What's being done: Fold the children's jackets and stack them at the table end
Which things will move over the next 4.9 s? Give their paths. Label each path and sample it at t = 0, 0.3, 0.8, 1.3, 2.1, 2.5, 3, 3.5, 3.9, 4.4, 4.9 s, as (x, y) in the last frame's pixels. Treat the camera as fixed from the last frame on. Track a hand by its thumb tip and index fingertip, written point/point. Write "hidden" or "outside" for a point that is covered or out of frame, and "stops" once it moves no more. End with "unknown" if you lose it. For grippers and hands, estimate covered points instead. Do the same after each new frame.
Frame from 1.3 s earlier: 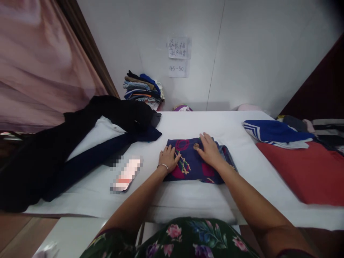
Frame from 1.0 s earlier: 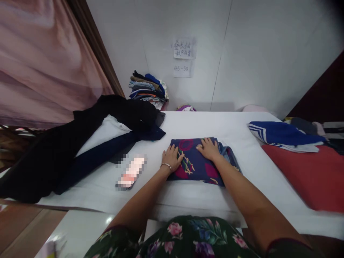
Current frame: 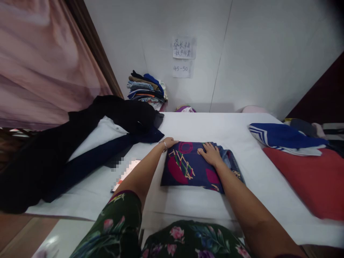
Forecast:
left hand: (178, 141)/(174, 145) (179, 144)/(173, 145) (190, 168)/(189, 157) (182, 180)/(188, 169) (183, 174)/(183, 160) (186, 172)/(185, 158) (170, 158)/(167, 153) stops
right hand: (199, 149)/(202, 145) (199, 149)/(202, 145) (200, 148)/(202, 144) (211, 188)/(206, 170) (210, 184)/(206, 167) (203, 174)/(204, 160) (216, 167)/(217, 158) (214, 155)/(217, 150) (213, 153)/(214, 149) (213, 154)/(213, 144) (215, 149)/(213, 146)

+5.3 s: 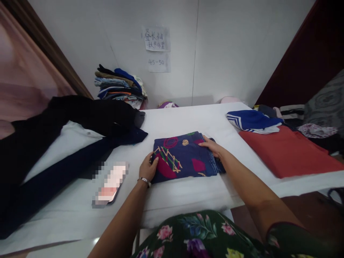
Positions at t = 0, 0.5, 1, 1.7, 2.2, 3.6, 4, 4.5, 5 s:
navy jacket with magenta pattern: (184, 156) (182, 157) (186, 156) (192, 155) (196, 154) (191, 155) stops
left hand: (157, 157)/(154, 152) (157, 156)/(153, 151) (165, 161)/(164, 151) (175, 156)/(170, 147) (178, 155)/(172, 145) (177, 148)/(172, 144) (173, 147)/(171, 144) (170, 178)/(171, 161) (158, 172)/(165, 158)
right hand: (199, 145)/(196, 136) (199, 146)/(199, 131) (201, 147)/(199, 133) (208, 146)/(204, 133) (211, 146)/(209, 133) (198, 142)/(199, 136) (202, 141)/(202, 136) (210, 173)/(205, 159) (217, 170)/(207, 160)

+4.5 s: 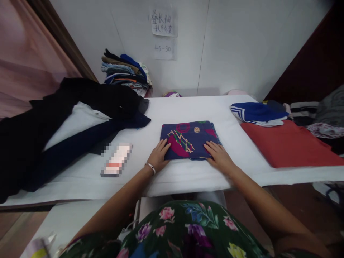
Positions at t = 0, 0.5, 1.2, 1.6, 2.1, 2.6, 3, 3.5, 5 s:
navy jacket with magenta pattern: (190, 140) (190, 141) (186, 143) (186, 143) (186, 143) (186, 143) (186, 143) (187, 143) (189, 148)
left hand: (169, 160)/(171, 145) (158, 153)/(166, 142) (171, 145)/(170, 135) (177, 146)/(172, 135) (168, 132)/(168, 132) (166, 126)/(164, 127) (162, 125)/(162, 128) (165, 139)/(165, 140) (165, 144)/(171, 147)
right hand: (207, 158)/(203, 146) (214, 157)/(205, 146) (191, 154)/(190, 142) (188, 146)/(188, 136) (198, 131)/(200, 127) (197, 131)/(200, 126) (197, 130)/(198, 125) (218, 138)/(216, 133) (195, 153)/(193, 147)

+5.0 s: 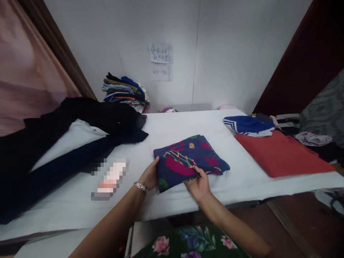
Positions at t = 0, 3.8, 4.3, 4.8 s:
navy jacket with magenta pattern: (188, 161) (262, 116) (237, 121) (237, 121)
left hand: (163, 159)/(169, 161) (175, 171)/(176, 168) (176, 174)/(177, 170) (176, 175)/(176, 175)
right hand: (194, 166)/(191, 160) (237, 136)/(235, 131) unknown

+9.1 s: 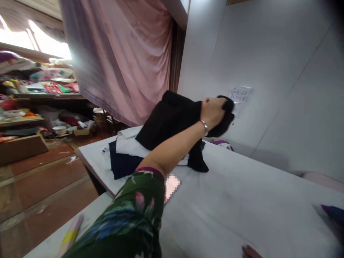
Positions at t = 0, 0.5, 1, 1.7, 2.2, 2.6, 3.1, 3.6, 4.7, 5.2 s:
black buttoned jacket: (177, 118) (234, 190) (244, 198) (252, 216) (245, 215) (243, 217) (236, 193) (230, 185) (257, 236) (255, 244)
left hand: (221, 108)/(224, 105) outside outside outside/(264, 251) (239, 184)/(226, 175) (245, 182)/(238, 179) (228, 145)/(226, 144) (212, 158)/(208, 159) (209, 199)/(204, 198) (200, 186)/(195, 188)

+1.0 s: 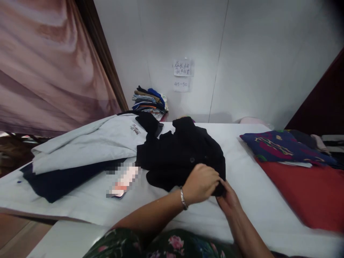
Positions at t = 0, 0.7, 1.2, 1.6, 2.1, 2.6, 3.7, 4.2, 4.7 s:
black buttoned jacket: (183, 156) (194, 165) (193, 168) (193, 169) (183, 156) (184, 151) (201, 176) (201, 181) (198, 178)
left hand: (216, 184)/(219, 181) (202, 184)/(200, 183) (185, 148)/(178, 146) (188, 144)/(185, 144) (167, 120)/(166, 120) (165, 137)/(163, 139) (164, 170)/(161, 172) (157, 164)/(155, 167) (153, 131)/(154, 132)

